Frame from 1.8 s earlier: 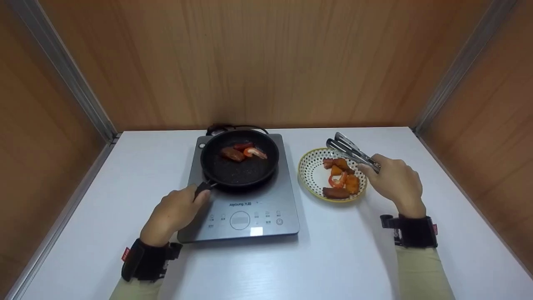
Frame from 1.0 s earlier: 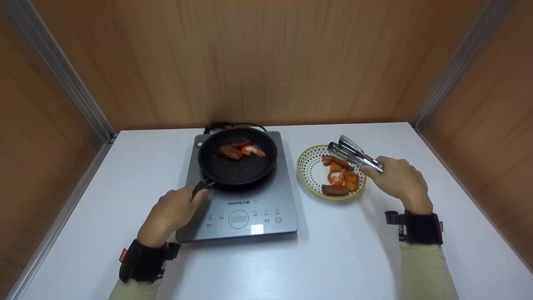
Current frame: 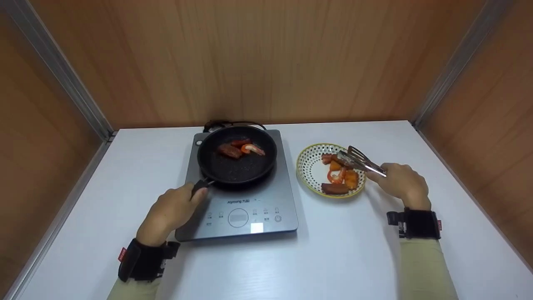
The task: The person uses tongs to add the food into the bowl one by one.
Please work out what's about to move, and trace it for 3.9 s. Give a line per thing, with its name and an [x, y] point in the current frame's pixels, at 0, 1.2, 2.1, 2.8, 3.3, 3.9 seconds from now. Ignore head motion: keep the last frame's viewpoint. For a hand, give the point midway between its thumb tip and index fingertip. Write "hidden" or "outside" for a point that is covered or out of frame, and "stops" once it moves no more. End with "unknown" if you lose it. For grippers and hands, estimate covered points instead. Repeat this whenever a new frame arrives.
metal tongs: [361, 162] [354, 161] [354, 159] [354, 152] [342, 146] [306, 150]
orange-brown chicken wing: [342, 162] [341, 159] [341, 157] [337, 146] [320, 139] [280, 142]
right hand: [369, 174] [361, 171] [361, 169] [361, 164] [350, 158] [317, 164]

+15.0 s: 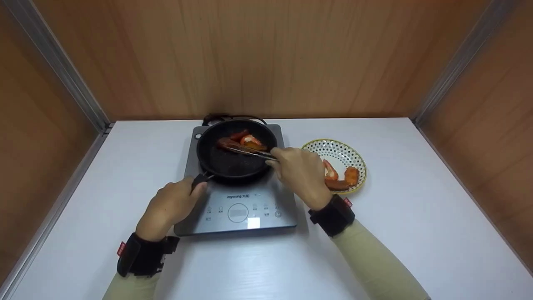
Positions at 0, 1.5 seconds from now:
metal tongs: [250, 152] [230, 155]
right hand: [269, 161] [243, 158]

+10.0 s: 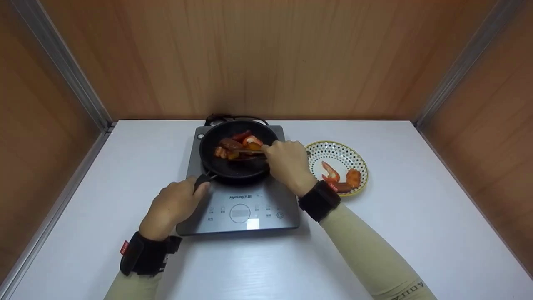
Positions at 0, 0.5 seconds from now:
metal tongs: [248, 154] [259, 149]
right hand: [265, 155] [277, 156]

